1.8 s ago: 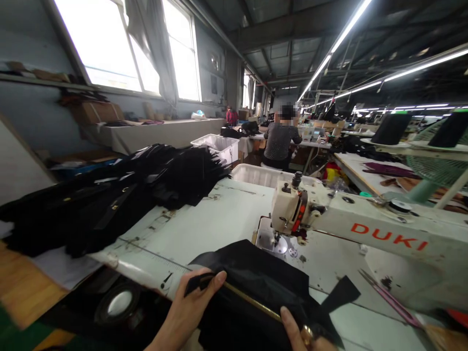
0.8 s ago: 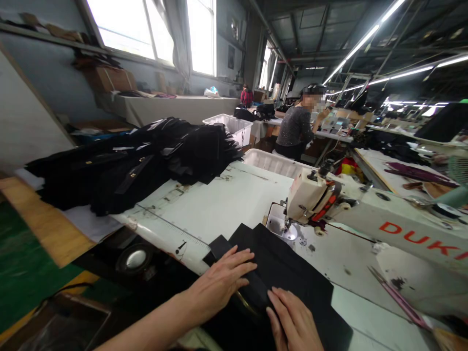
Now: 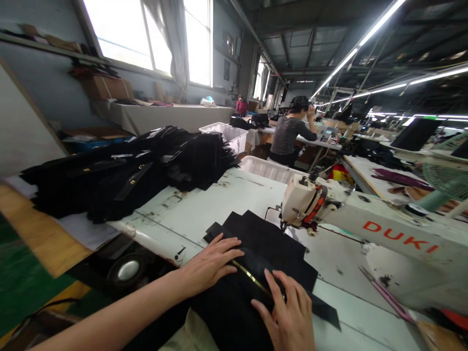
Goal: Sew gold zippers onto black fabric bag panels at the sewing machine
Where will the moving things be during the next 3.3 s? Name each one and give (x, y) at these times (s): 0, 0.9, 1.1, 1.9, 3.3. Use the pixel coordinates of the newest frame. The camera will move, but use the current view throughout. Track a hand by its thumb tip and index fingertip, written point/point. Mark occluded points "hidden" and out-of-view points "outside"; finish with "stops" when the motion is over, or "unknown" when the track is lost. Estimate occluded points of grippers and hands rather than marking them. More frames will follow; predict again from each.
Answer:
black fabric panels joined by a gold zipper: (252, 279) (245, 288) (241, 293) (230, 318) (233, 323)
left hand: (235, 269)/(248, 256) (231, 290)/(238, 269) (229, 292)/(234, 279) (244, 286)/(231, 285) (222, 290)/(216, 292)
right hand: (257, 297)/(267, 271) (256, 295)/(262, 288) (256, 303)/(255, 297) (281, 321)/(285, 329) unknown

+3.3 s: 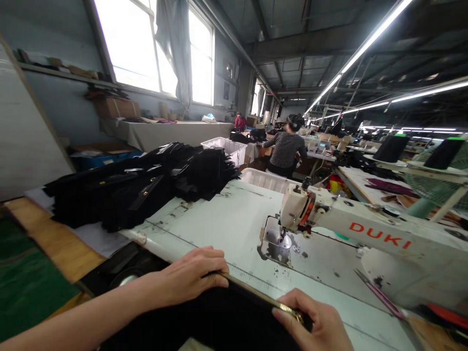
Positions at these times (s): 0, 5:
black fabric panels joined by a gold zipper: (238, 310) (272, 333)
left hand: (228, 282)/(222, 286) (246, 327)/(242, 309)

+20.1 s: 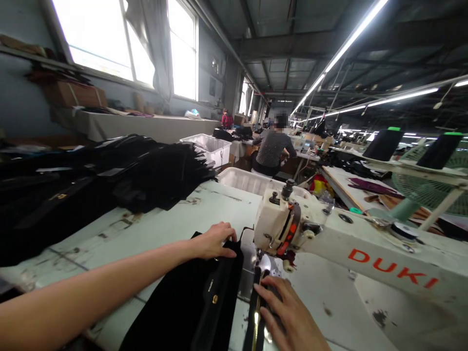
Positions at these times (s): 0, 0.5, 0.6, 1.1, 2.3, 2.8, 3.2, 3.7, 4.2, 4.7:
black fabric panel with white label and gold clasp: (196, 297) (218, 295) (217, 293) (220, 290) (223, 277) (225, 273) (225, 275) (214, 310) (222, 307) (210, 321)
gold zipper on black tape: (257, 317) (257, 322) (256, 325) (256, 324) (259, 305) (259, 300) (260, 300) (259, 344) (318, 303) outside
left hand: (234, 258)/(236, 246) (239, 288)/(253, 269) (237, 311)/(255, 280) (241, 300)/(260, 281) (246, 310)/(264, 274) (250, 301)/(264, 267) (248, 299)/(266, 265) outside (233, 298)/(208, 331) outside
right hand: (266, 309)/(253, 289) (267, 312)/(254, 293) (263, 312)/(254, 295) (262, 313)/(255, 296) (264, 297)/(260, 277) (264, 295)/(260, 272) (270, 296)/(260, 270) outside (342, 310)/(331, 321) outside

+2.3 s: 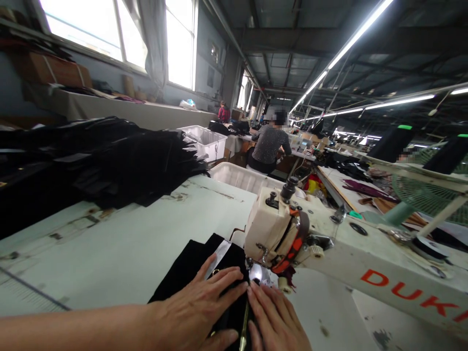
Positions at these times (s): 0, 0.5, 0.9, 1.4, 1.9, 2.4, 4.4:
black fabric panel with white label and gold clasp: (201, 297) (205, 292) (204, 294) outside outside outside hidden
gold zipper on black tape: (245, 327) (246, 320) (247, 319) outside (319, 334) outside (248, 312)
left hand: (229, 335)/(253, 288) (234, 323)/(254, 279) (233, 319)/(256, 277) outside (207, 343)/outside outside unknown
right hand: (252, 316)/(248, 290) (252, 311)/(249, 283) (258, 310)/(249, 280) outside outside outside (268, 304)/(244, 277)

